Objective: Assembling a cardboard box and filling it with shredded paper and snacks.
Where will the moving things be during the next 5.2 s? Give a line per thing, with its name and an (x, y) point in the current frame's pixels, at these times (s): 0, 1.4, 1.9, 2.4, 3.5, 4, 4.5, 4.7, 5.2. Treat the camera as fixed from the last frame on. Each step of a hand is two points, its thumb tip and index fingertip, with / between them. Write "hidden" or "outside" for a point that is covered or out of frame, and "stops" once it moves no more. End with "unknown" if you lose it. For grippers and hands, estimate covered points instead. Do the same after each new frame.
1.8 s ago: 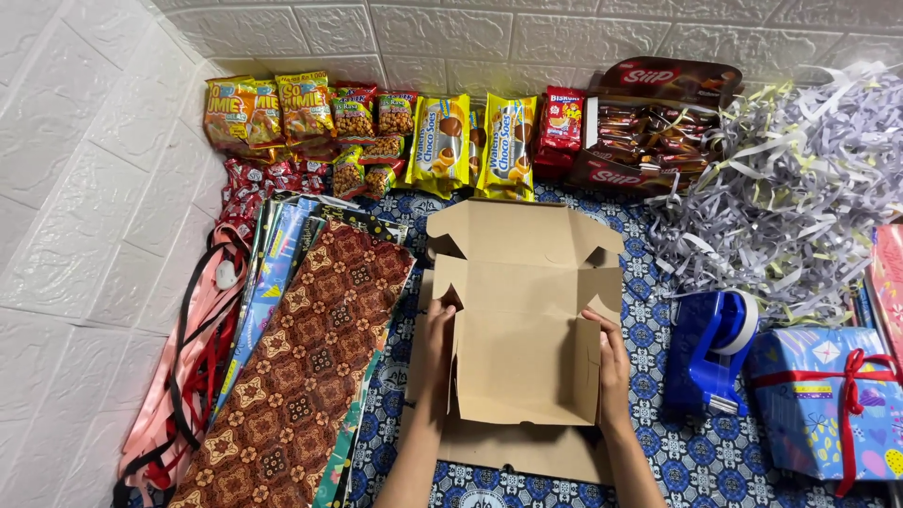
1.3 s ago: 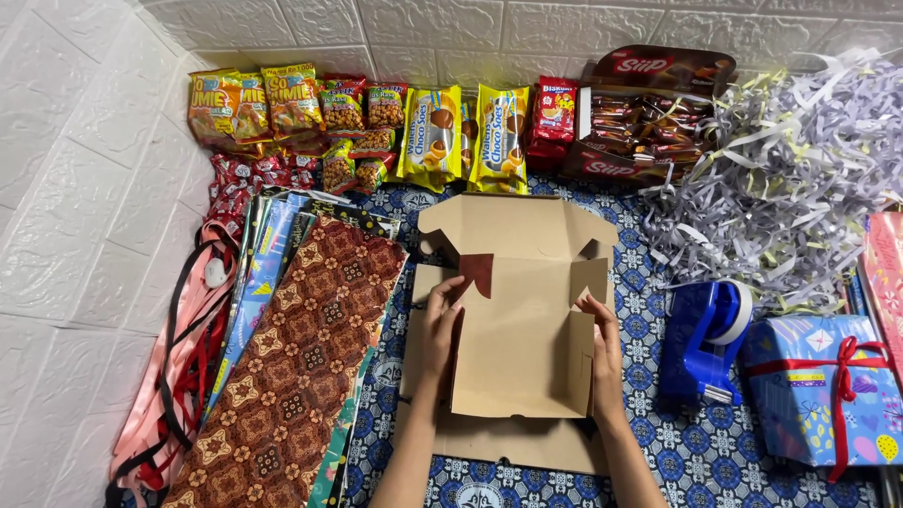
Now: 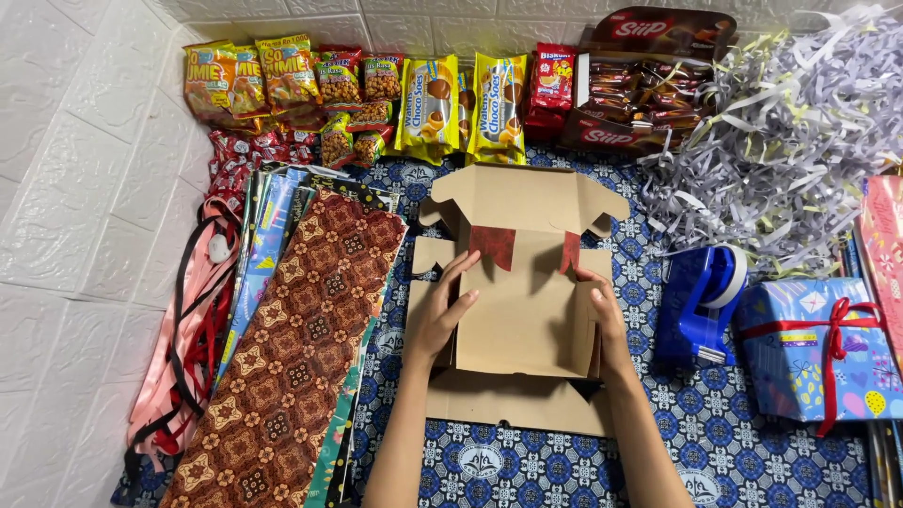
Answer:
brown cardboard box with red outside: (522, 288) (525, 300) (522, 306) (522, 307) (522, 304) (523, 301) (525, 294) (524, 293) (533, 298)
left hand: (477, 292)/(482, 255) (467, 303)/(461, 269) (464, 301)/(473, 250) (472, 295)/(481, 269) (464, 300)/(476, 263) (456, 287)/(474, 249) (446, 297)/(441, 263) (452, 329)/(437, 298) (464, 337)/(459, 326)
right hand: (596, 291)/(578, 267) (589, 314)/(591, 277) (584, 303)/(583, 261) (582, 303)/(575, 268) (592, 295)/(590, 268) (480, 319)/(470, 314) (485, 313)/(476, 300) (481, 311)/(476, 299) (475, 308)/(478, 307)

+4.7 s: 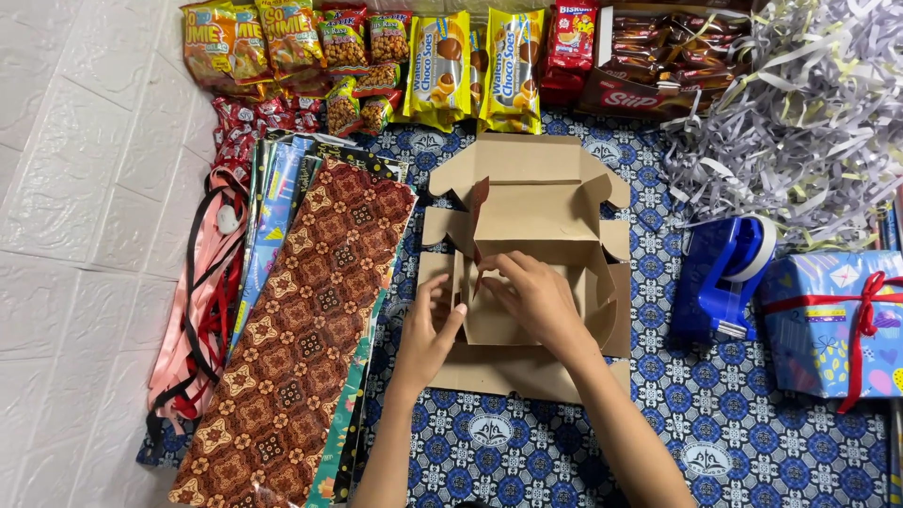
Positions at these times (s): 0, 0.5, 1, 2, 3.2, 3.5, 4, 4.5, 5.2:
left hand: (462, 302)/(447, 270) (474, 310)/(468, 299) (466, 310)/(465, 298) (469, 309)/(466, 291) (467, 309)/(466, 294) (469, 308)/(465, 296) (468, 309)/(465, 295) (469, 308)/(466, 289) (478, 251)/(479, 230)
right hand: (492, 284)/(486, 272) (486, 280)/(488, 280) (490, 265)/(491, 262) (481, 273)/(479, 268) (483, 289)/(481, 287) (490, 284)/(480, 284) (490, 287)/(481, 288) (555, 286)/(547, 282) (600, 289)/(607, 273)

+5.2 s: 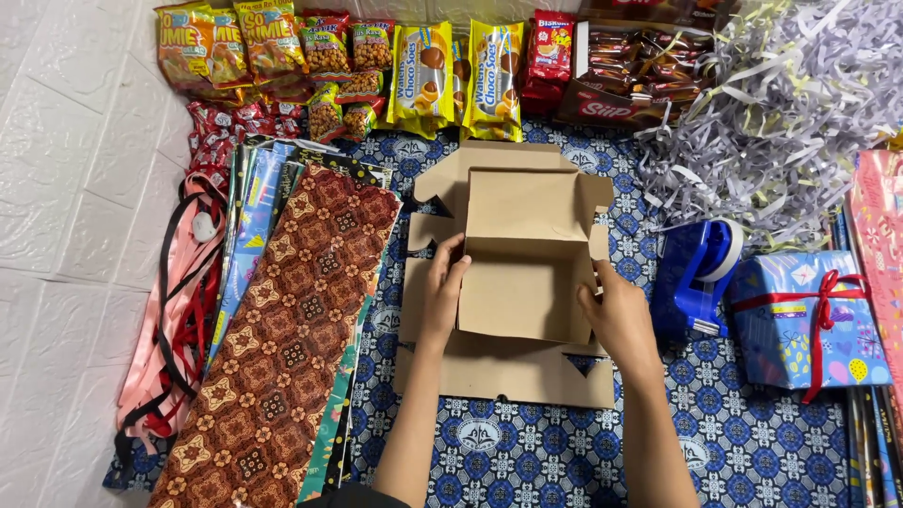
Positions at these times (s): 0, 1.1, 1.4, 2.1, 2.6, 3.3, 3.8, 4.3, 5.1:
brown cardboard box with red outside: (526, 261) (515, 252) (515, 254) (513, 251) (513, 248) (513, 251) stops
right hand: (584, 292)/(590, 276) (582, 279)/(582, 253) (585, 281)/(583, 255) (582, 275)/(575, 253) (585, 275)/(580, 252) (581, 271)/(573, 233) (584, 257)/(572, 238) (575, 274)/(573, 242) (578, 263)/(576, 242)

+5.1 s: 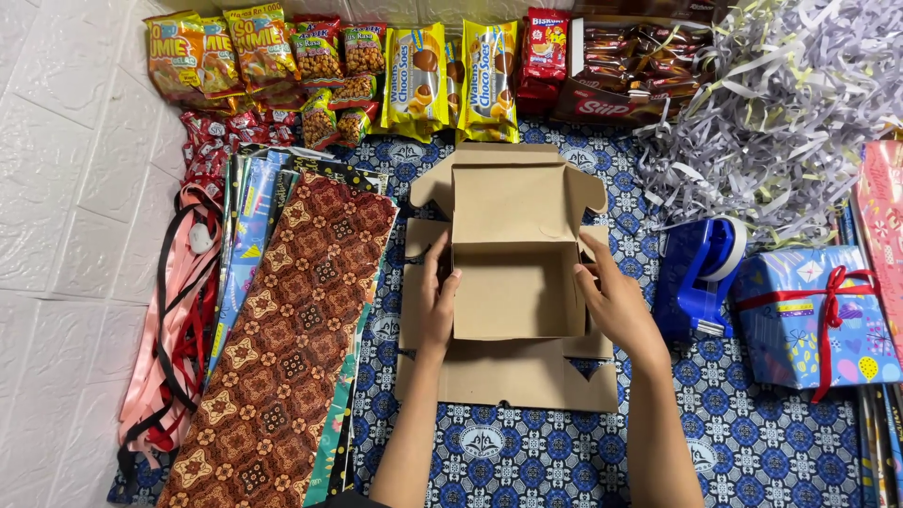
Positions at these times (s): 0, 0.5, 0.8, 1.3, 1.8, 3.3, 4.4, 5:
brown cardboard box with red outside: (515, 261) (511, 268) (513, 266) (530, 249) stops
handful of shredded paper: hidden hidden hidden hidden (856, 53) (521, 281) stops
left hand: (457, 268)/(447, 234) (458, 269)/(452, 227) (456, 267)/(452, 225) (469, 255)/(467, 216) (473, 256)/(469, 218) stops
right hand: (577, 268)/(575, 246) (577, 266)/(562, 229) (583, 267)/(566, 227) (642, 189)/(639, 164) (795, 65)/(852, 20) (516, 293)/(512, 273) (512, 312)/(497, 276) (508, 259)/(494, 221)

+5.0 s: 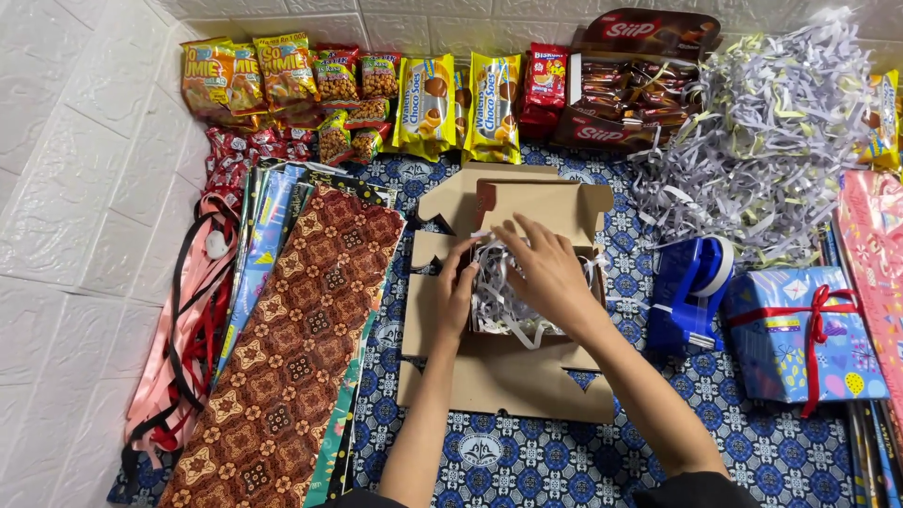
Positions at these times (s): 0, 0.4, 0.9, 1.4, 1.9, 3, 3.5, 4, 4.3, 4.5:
right hand: (512, 268)/(499, 232) (507, 286)/(495, 281) (587, 261)/(568, 240) (590, 267)/(591, 253) (560, 282)/(553, 264) (574, 283)/(554, 268) (589, 333)/(597, 315) (578, 316)/(576, 309) (558, 316)/(554, 319) (567, 314)/(560, 312)

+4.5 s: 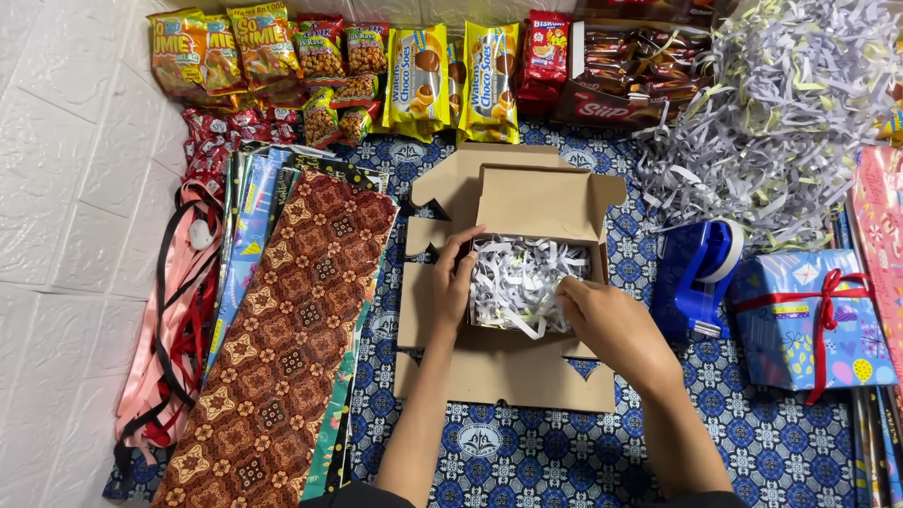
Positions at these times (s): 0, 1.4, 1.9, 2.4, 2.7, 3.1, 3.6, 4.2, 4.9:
right hand: (568, 306)/(560, 303) (480, 319)/(482, 327) (483, 288)/(476, 259) (495, 285)/(486, 274) (478, 310)/(473, 295) (488, 286)/(489, 280) (532, 274)/(515, 263) (529, 289)/(525, 264) (541, 322)/(539, 319)

